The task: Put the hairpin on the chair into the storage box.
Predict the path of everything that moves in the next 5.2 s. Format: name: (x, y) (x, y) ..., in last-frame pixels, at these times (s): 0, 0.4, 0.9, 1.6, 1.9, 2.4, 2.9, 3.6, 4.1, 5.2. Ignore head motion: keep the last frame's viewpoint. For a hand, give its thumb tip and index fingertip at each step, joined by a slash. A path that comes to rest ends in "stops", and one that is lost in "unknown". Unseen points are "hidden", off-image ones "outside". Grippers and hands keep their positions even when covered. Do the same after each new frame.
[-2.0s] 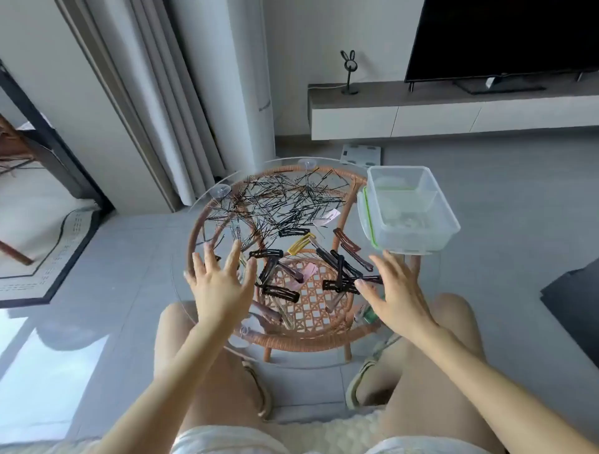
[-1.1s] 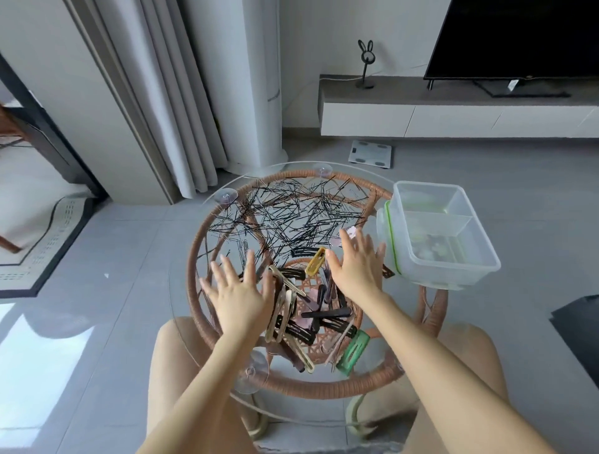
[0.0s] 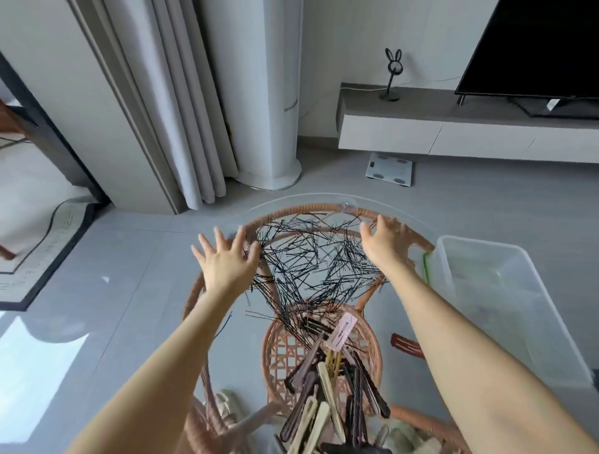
pile of thin black hairpins: (309, 260) (301, 268) (299, 271) (307, 278) (303, 269) (305, 278) (305, 293) (310, 291) stops
bunch of assorted hair clips: (332, 403) (332, 403) (332, 403) (332, 403) (332, 403) (332, 403) (332, 403) (336, 392) (342, 392) (348, 425)
left hand: (256, 242)/(241, 225) (286, 243)/(279, 225) (287, 220)/(282, 206) (266, 260)/(254, 247) (292, 245)/(288, 236) (292, 225)/(289, 211) (295, 242)/(304, 238) outside/(345, 383) (320, 429)/(343, 405) (435, 307)/(443, 295)
right hand: (365, 221)/(381, 217) (323, 248)/(323, 234) (306, 219)/(307, 207) (358, 258)/(363, 255) (315, 251)/(313, 240) (320, 227)/(322, 213) (318, 251)/(310, 241) outside/(356, 402) (385, 438)/(368, 414) (534, 370)/(504, 339)

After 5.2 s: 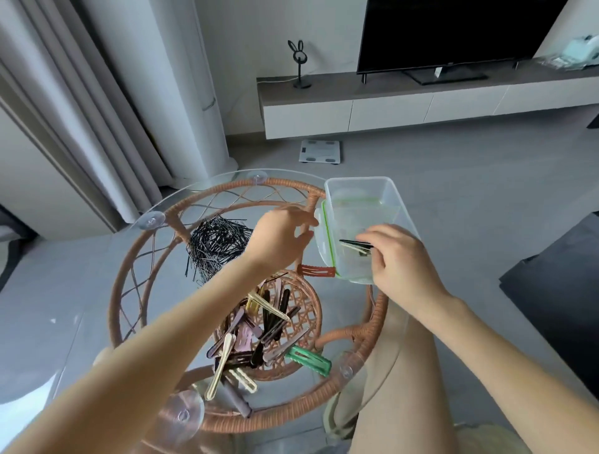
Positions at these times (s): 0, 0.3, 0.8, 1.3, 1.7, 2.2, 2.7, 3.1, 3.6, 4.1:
green snap hair clip: (308, 360) (308, 360) (299, 358) (321, 365) (312, 354) (312, 354) (313, 350) (299, 338) (312, 324) (365, 238)
reddish-brown snap hair clip: (316, 271) (316, 271) (316, 271) (316, 271) (316, 271) (316, 271) (316, 286) (315, 297) (315, 313) (363, 223)
bunch of assorted hair clips: (257, 332) (256, 333) (251, 325) (250, 321) (259, 330) (259, 330) (259, 330) (262, 319) (264, 313) (264, 313)
left hand: (309, 226)/(317, 218) (260, 303)/(248, 284) (250, 414)/(258, 338) (213, 376)/(224, 375) (213, 306)/(225, 302) (355, 216)/(366, 221) (265, 289)/(260, 271) (260, 360)/(258, 307) (236, 332)/(243, 323) (279, 251)/(287, 242)
right hand: (382, 253)/(360, 237) (312, 278)/(300, 262) (280, 372)/(273, 310) (297, 341)/(290, 326) (358, 229)/(363, 225) (391, 217)/(386, 217) (290, 383)/(293, 301) (291, 345)/(288, 309) (319, 318)/(305, 301) (374, 233)/(357, 226)

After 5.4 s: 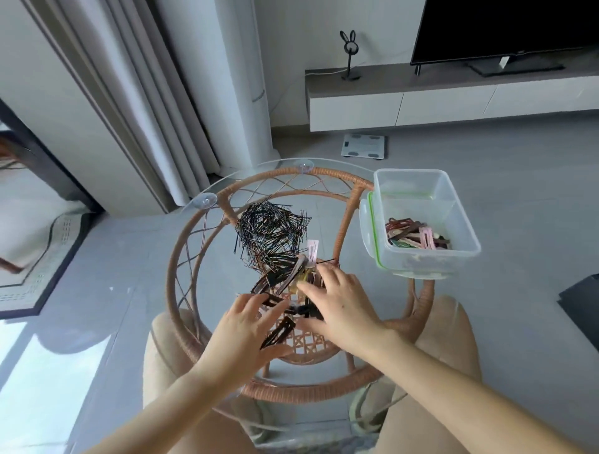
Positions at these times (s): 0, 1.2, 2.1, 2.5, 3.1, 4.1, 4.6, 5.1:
pink snap hair clip: (312, 251) (312, 251) (312, 251) (312, 251) (312, 251) (312, 251) (312, 251) (299, 253)
yellow snap hair clip: (301, 282) (301, 282) (301, 282) (301, 265) (346, 247) (419, 200) hidden hidden
bunch of assorted hair clips: (290, 295) (319, 301) (288, 288) (287, 278) (299, 274) (421, 225) (414, 232) (414, 232)
left hand: (290, 359)/(281, 313) (391, 187)/(390, 185) (280, 321)/(272, 264) (287, 299)/(296, 269) (278, 294)/(277, 265) (400, 220)/(411, 219) (355, 202)/(364, 201) (267, 249)/(273, 241)
right hand: (299, 321)/(301, 280) (448, 192)/(433, 198) (286, 316)/(327, 273) (312, 298)/(301, 277) (336, 276)/(331, 266) (423, 228)/(412, 220) (442, 199)/(427, 188) (312, 251)/(305, 241)

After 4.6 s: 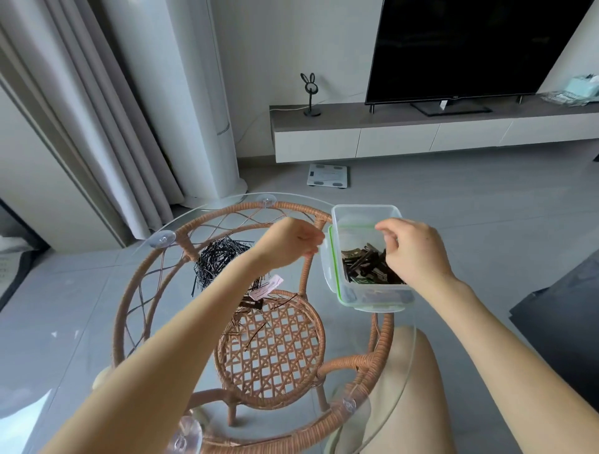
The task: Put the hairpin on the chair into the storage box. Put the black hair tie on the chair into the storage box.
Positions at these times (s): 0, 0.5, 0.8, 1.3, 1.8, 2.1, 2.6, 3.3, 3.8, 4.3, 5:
clear plastic storage box: (371, 256) (371, 256) (371, 256) (371, 256) (371, 256) (371, 256) (371, 256) (371, 256) (371, 256) (371, 255) (353, 253)
pile of thin black hairpins: (221, 260) (221, 260) (221, 260) (221, 260) (221, 260) (221, 260) (221, 260) (226, 272) (218, 299) (232, 307) (232, 307)
pink snap hair clip: (267, 287) (259, 292) (258, 288) (261, 270) (291, 277) (293, 282) (377, 261) (367, 260) stops
black snap hair clip: (250, 303) (250, 303) (255, 303) (255, 291) (254, 309) (258, 302) (350, 250) hidden hidden hidden hidden
left hand: (313, 240)/(321, 238) (226, 290)/(232, 281) (238, 322)/(243, 310) (239, 288)/(239, 296) (248, 311)/(253, 295) (250, 300)/(247, 299) (348, 242)/(352, 234) (218, 232)/(218, 226) (222, 258)/(234, 257) (222, 262)/(235, 262) (219, 271)/(218, 259)
right hand: (392, 234)/(378, 225) (273, 290)/(266, 278) (289, 287)/(276, 286) (277, 271)/(279, 279) (304, 280)/(301, 286) (305, 287)/(304, 294) (398, 250)/(395, 258) (250, 247)/(272, 232) (228, 273)/(226, 262) (336, 244)/(338, 248) (285, 273)/(286, 245)

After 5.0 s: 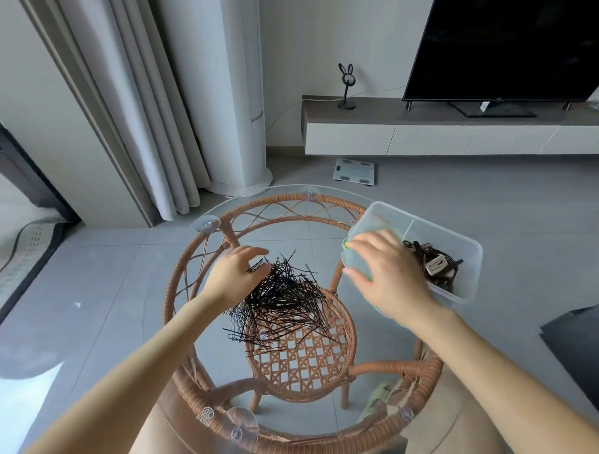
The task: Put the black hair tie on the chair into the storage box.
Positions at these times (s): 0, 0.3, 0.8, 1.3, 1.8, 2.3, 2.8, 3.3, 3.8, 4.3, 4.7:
small bunch of black hairpins: hidden hidden (296, 274) (335, 237) (378, 233) (368, 248) (374, 241) stops
left hand: (273, 263)/(269, 250) (262, 297)/(257, 262) (241, 272)/(250, 272) (254, 249)/(262, 245) (274, 236)/(285, 235) (298, 234)/(304, 233) (376, 217)/(380, 216) (361, 202)/(368, 205) (343, 242)/(347, 229) (308, 294)/(323, 278) (264, 263)/(262, 245)
right hand: (345, 271)/(348, 243) (281, 305)/(296, 269) (298, 276)/(306, 277) (344, 233)/(346, 227) (386, 233)/(393, 229) (368, 233)/(370, 237) (370, 256)/(374, 256) (388, 222)/(387, 224) (374, 215)/(380, 225) (325, 297)/(325, 266) (324, 291)/(327, 265)

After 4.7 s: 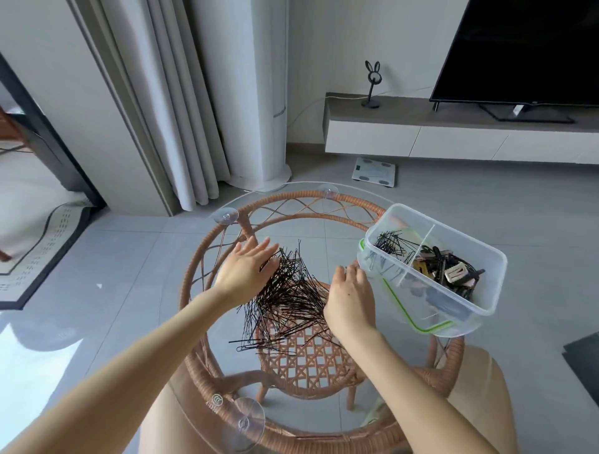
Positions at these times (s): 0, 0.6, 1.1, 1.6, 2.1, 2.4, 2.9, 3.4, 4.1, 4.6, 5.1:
pile of thin black hairpins: (285, 298) (282, 307) (281, 317) (279, 309) (286, 306) (293, 307) (293, 307) (293, 307) (293, 307) (293, 307) (290, 296)
small bunch of black hairpins: hidden hidden hidden hidden (331, 288) (346, 263) (394, 241) (399, 246) stops
small bunch of black hairpins: hidden hidden hidden hidden (254, 286) (266, 262) (303, 239) (387, 211) (407, 244) (398, 244) (398, 244)
left hand: (280, 258)/(278, 240) (275, 247)/(276, 237) (274, 320)/(252, 276) (266, 324)/(270, 287) (255, 285)/(254, 276) (266, 264)/(267, 256) (300, 239)/(301, 231) (378, 209)/(382, 203) (410, 243)/(414, 230) (318, 231)/(320, 234) (284, 307)/(277, 271)
right hand: (338, 290)/(342, 265) (298, 249)/(301, 236) (299, 343)/(321, 280) (308, 314)/(300, 301) (333, 286)/(334, 272) (356, 264)/(359, 251) (406, 229)/(405, 236) (443, 214)/(428, 213) (468, 234)/(455, 231) (352, 319)/(365, 295) (291, 318)/(303, 298)

